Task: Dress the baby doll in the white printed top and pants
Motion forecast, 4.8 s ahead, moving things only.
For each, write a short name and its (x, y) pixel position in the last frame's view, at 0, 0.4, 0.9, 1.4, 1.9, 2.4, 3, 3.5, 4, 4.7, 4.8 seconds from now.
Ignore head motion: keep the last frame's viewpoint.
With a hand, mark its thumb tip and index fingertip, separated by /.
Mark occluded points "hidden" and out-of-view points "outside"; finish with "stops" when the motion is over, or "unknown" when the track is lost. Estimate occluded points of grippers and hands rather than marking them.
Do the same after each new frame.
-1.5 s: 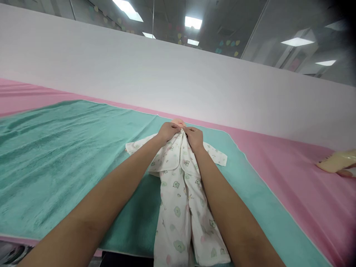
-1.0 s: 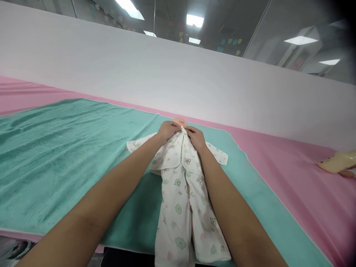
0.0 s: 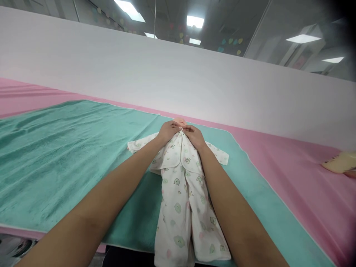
left hand: (182, 129)/(180, 127) (179, 129)/(181, 128) (179, 138)/(182, 138) (183, 138)/(184, 137) (182, 138)/(185, 138) (184, 137)/(184, 138) (181, 138)/(181, 135) (180, 137)/(183, 135) (175, 137)/(181, 138) (173, 141)/(181, 144) (173, 143)/(181, 145)
right hand: (183, 130)/(182, 128) (184, 133)/(184, 131) (181, 144)/(184, 143) (187, 138)/(185, 141) (188, 139)/(187, 139) (187, 141)/(182, 141) (186, 142)/(184, 137) (188, 142)/(182, 137) (185, 142)/(183, 138) (179, 153)/(184, 149) (183, 154)/(185, 150)

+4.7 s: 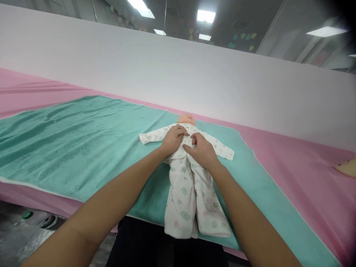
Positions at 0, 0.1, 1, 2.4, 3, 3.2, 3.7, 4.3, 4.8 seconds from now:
left hand: (181, 134)/(189, 137) (181, 135)/(189, 137) (189, 142)/(188, 142) stops
right hand: (187, 145)/(191, 141) (190, 145)/(192, 142) (197, 143)/(197, 147) (193, 143)/(193, 142) (193, 143)/(195, 141) (194, 141)/(194, 140) (193, 141)/(193, 140) (192, 142)/(192, 141) (194, 140)/(193, 142)

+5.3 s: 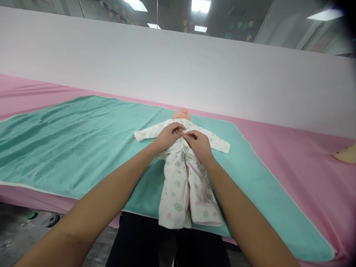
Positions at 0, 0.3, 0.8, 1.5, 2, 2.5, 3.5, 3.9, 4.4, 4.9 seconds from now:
left hand: (183, 133)/(186, 131) (178, 132)/(186, 131) (178, 132)/(186, 127) (176, 128)/(183, 121) (178, 121)/(183, 121) (177, 121)/(181, 122) (143, 134)/(144, 129) (130, 127)/(130, 125) (131, 129)/(132, 128) (162, 149)/(161, 143)
right hand: (186, 136)/(185, 138) (187, 137)/(180, 138) (186, 137)/(185, 127) (183, 137)/(181, 128) (183, 136)/(180, 128) (182, 136)/(179, 128) (217, 144)/(219, 137) (227, 143)/(228, 144) (231, 143)/(231, 138) (203, 156)/(204, 151)

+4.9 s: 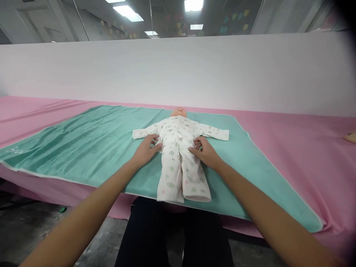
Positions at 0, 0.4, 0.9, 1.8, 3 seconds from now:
left hand: (158, 143)/(158, 138) (159, 155)/(160, 156) (175, 191)/(176, 178) (178, 195)/(184, 194) (154, 139)/(155, 136)
right hand: (194, 145)/(196, 142) (195, 167)/(196, 169) (185, 188)/(184, 182) (198, 201)/(187, 202) (203, 137)/(202, 138)

